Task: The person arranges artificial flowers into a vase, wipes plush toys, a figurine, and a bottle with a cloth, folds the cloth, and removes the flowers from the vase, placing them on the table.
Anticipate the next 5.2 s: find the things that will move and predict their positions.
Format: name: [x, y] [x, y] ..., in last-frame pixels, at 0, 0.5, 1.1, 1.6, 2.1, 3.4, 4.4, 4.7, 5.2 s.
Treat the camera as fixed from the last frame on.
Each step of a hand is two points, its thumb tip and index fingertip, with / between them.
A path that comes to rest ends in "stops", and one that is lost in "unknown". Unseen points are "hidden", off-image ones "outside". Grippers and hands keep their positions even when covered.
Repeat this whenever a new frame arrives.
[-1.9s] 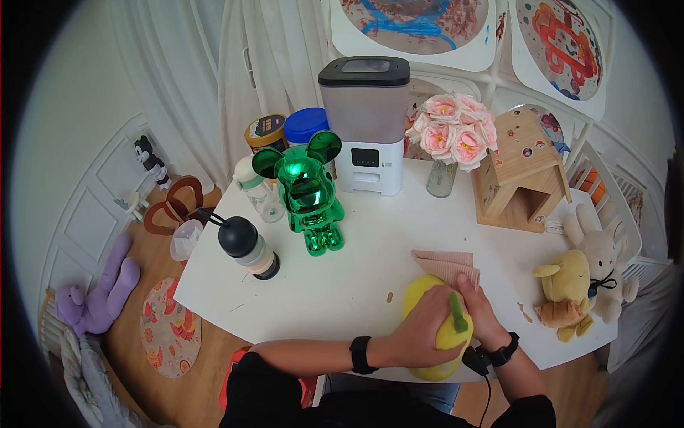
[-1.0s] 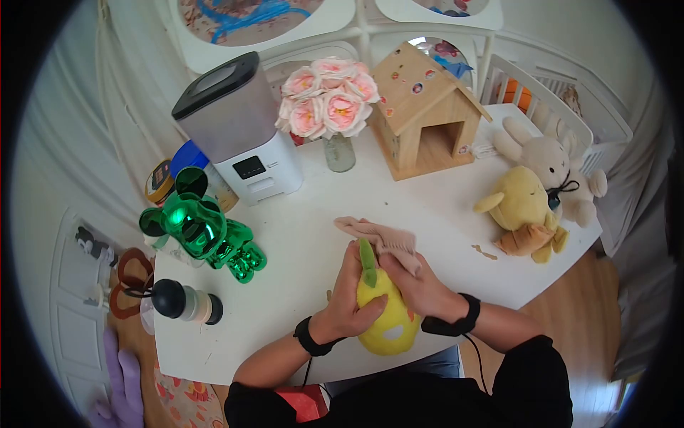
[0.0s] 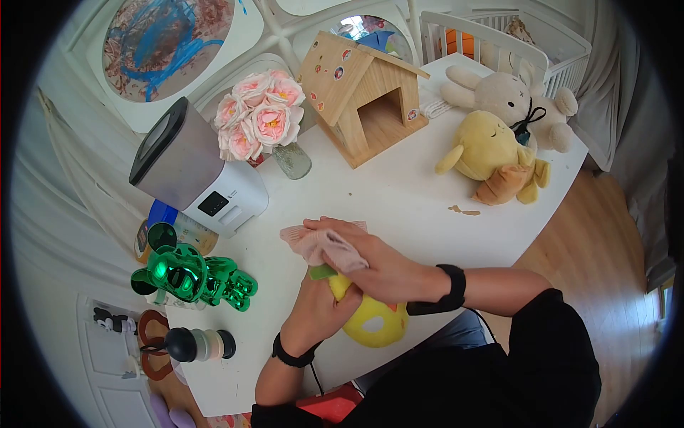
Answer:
yellow pear plush toy: [367, 305] [361, 301] [363, 310] [360, 304] hidden [355, 308] [356, 309] [357, 309] [352, 300]
pink ribbed cloth: [324, 246] [358, 237] [318, 276] [341, 236] [335, 294] [307, 268] [327, 297] [300, 263] [353, 239]
left hand: [359, 291]/[357, 260] [355, 288]/[342, 261] [354, 304]/[347, 274] [352, 291]/[331, 263] [344, 300]/[336, 274] [335, 304]/[325, 290] [346, 303]/[334, 266] [345, 301]/[328, 290] [341, 288]/[321, 270]
right hand: [329, 265]/[308, 236] [362, 256]/[345, 258] [331, 302]/[292, 272] [342, 243]/[333, 250] [350, 338]/[308, 297] [316, 297]/[291, 259] [356, 346]/[310, 311] [309, 282]/[288, 260] [359, 260]/[344, 259]

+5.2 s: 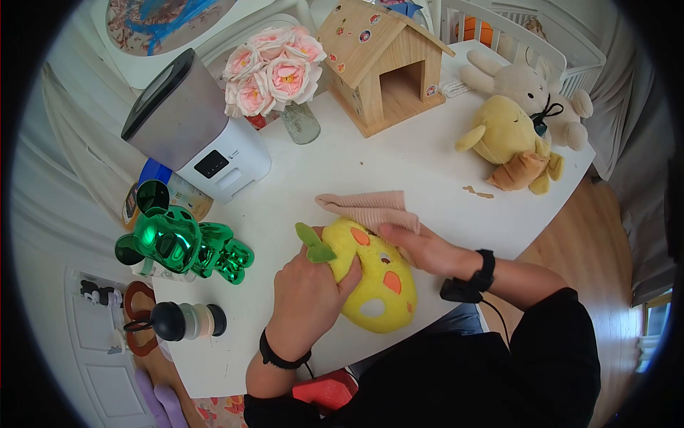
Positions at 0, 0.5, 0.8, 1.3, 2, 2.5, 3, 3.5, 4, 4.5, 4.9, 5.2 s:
yellow pear plush toy: [369, 276] [367, 282] [351, 278] [343, 240] [329, 251] [330, 258] [334, 238] [337, 259] [319, 233] [340, 240] [356, 245] [364, 271]
pink ribbed cloth: [372, 209] [324, 247] [337, 202] [339, 288] [377, 213] [340, 195] [349, 298] [353, 194] [371, 186] [311, 227] [432, 157] [331, 209]
left hand: [358, 261]/[334, 241] [347, 275]/[328, 263] [324, 265]/[311, 261] [306, 212]/[323, 217] [288, 215]/[298, 222] [306, 242]/[302, 229] [310, 244]/[307, 225] [317, 255]/[309, 231] [299, 233]/[289, 187] [357, 250]/[318, 191] [353, 255]/[323, 193] [365, 295]/[352, 215]
right hand: [379, 231]/[359, 230] [339, 287]/[303, 235] [342, 225]/[326, 219] [375, 344]/[312, 321] [377, 237]/[360, 212] [329, 229]/[323, 187] [375, 346]/[324, 316] [353, 200]/[338, 198] [364, 170]/[346, 185] [338, 274]/[291, 240] [467, 146]/[439, 131] [360, 259]/[325, 201]

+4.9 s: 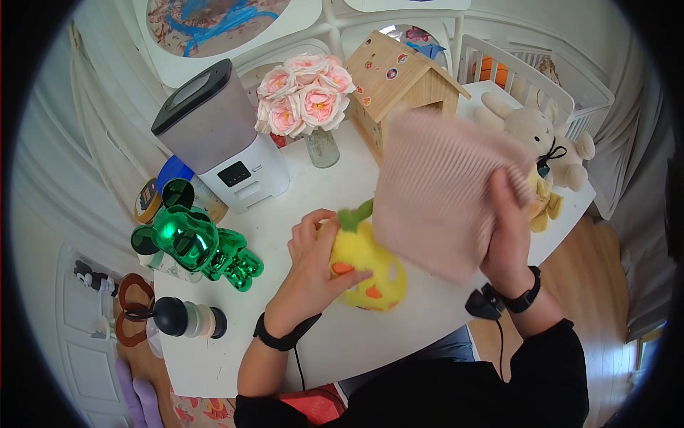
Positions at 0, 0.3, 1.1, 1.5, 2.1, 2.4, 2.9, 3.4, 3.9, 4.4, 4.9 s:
yellow pear plush toy: [368, 265] [373, 289] [338, 278] [353, 296] [364, 277] [347, 250] [282, 190] [292, 234] [315, 204] [295, 221] [290, 194]
pink ribbed cloth: [444, 193] [354, 229] [410, 235] [336, 235] [379, 210] [382, 160] [307, 237] [312, 177] [301, 240] [342, 150] [311, 221]
left hand: [364, 274]/[343, 215] [371, 311]/[367, 238] [319, 301]/[327, 237] [346, 318]/[352, 263] [349, 296]/[358, 240] [310, 220]/[326, 207] [238, 210]/[270, 191] [279, 228]/[267, 205] [281, 231]/[269, 207] [231, 212]/[260, 188] [261, 230]/[285, 207]
right hand: [474, 186]/[452, 171] [373, 276]/[350, 222] [411, 287]/[395, 253] [339, 261]/[328, 233] [390, 215]/[374, 220] [395, 175]/[371, 169] [318, 300]/[270, 257] [310, 227]/[281, 177] [302, 311]/[253, 262] [340, 170]/[333, 133] [313, 303]/[269, 271]

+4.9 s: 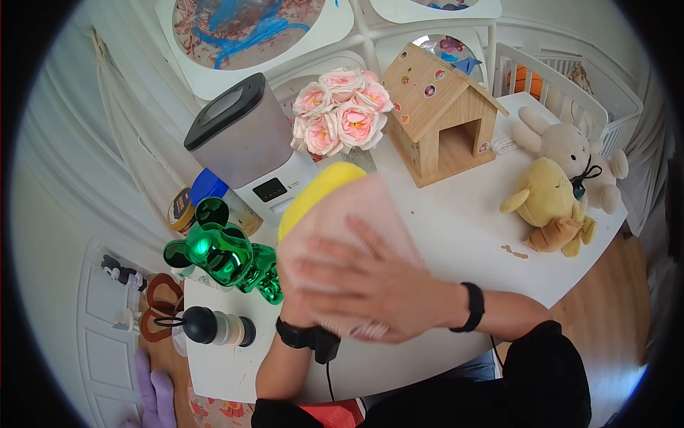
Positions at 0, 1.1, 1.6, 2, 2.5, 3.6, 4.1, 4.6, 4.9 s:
yellow pear plush toy: [326, 214] [350, 261] [357, 252] [383, 266] [370, 267] [334, 234] [304, 217] [319, 249] [344, 257]
pink ribbed cloth: [347, 251] [385, 190] [361, 226] [412, 183] [385, 226] [426, 196] [475, 141] [372, 190] [404, 158]
left hand: [296, 249]/[320, 228] [309, 228]/[332, 213] [351, 287]/[316, 209] [388, 317]/[345, 222] [394, 288]/[364, 234] [330, 282]/[304, 251] [273, 263]/[277, 225] [336, 282]/[309, 246] [336, 314]/[328, 274]
right hand: [344, 331]/[303, 299] [396, 213]/[360, 181] [355, 283]/[320, 228] [395, 198]/[367, 187] [369, 239]/[359, 206] [401, 182]/[395, 188] [477, 132]/[462, 135] [366, 244]/[344, 181] [423, 151]/[388, 158]

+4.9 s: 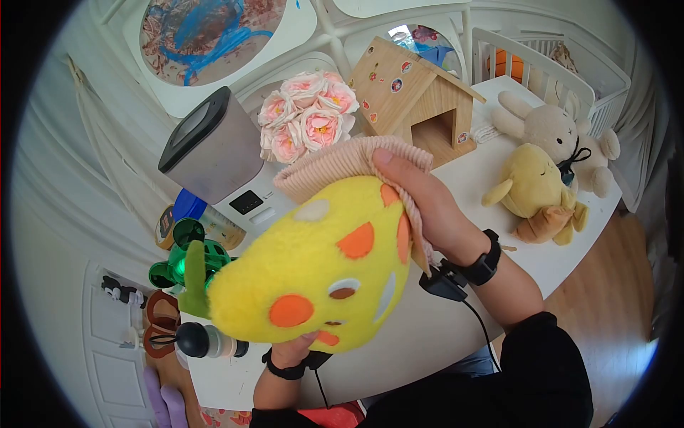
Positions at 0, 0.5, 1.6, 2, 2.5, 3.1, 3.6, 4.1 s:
yellow pear plush toy: [315, 267] [238, 243] [298, 261] [312, 268] [328, 287] [351, 296] [337, 246] [309, 269]
pink ribbed cloth: [358, 166] [331, 286] [325, 248] [334, 255] [334, 269] [350, 271] [312, 264] [349, 194]
left hand: [310, 326]/[303, 285] [236, 293]/[222, 265] [256, 250]/[282, 224] [338, 292]/[292, 236] [365, 299]/[338, 246] [364, 330]/[352, 265] [280, 274]/[287, 246] [247, 293]/[232, 271]
right hand: [377, 156]/[343, 166] [317, 249]/[289, 260] [365, 334]/[296, 242] [325, 296]/[299, 206] [325, 284]/[313, 242] [319, 282]/[329, 264] [325, 314]/[277, 274] [353, 199]/[324, 207]

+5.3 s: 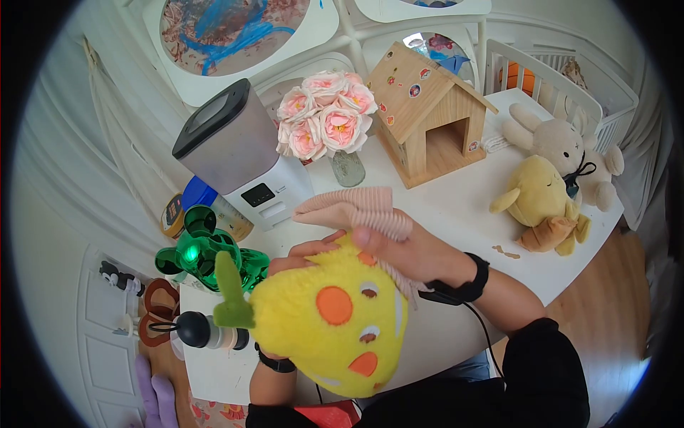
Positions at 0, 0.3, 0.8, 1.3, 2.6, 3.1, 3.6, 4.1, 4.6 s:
yellow pear plush toy: [331, 319] [334, 254] [290, 235] [313, 285] [310, 281] [318, 291] [323, 303] [274, 251] [293, 278]
pink ribbed cloth: [358, 212] [389, 173] [327, 270] [321, 270] [363, 242] [360, 192] [318, 267] [328, 283] [418, 307]
left hand: [311, 334]/[316, 258] [293, 256]/[282, 223] [260, 248]/[249, 227] [288, 305]/[279, 290] [267, 313]/[263, 246] [249, 297]/[256, 251] [316, 292]/[298, 247] [255, 290]/[232, 242] [262, 338]/[232, 287]
right hand: [351, 243]/[317, 214] [378, 184]/[360, 179] [337, 312]/[302, 273] [327, 304]/[292, 253] [350, 262]/[330, 205] [390, 179]/[354, 181] [327, 310]/[289, 268] [350, 338]/[305, 317] [373, 286]/[343, 195]

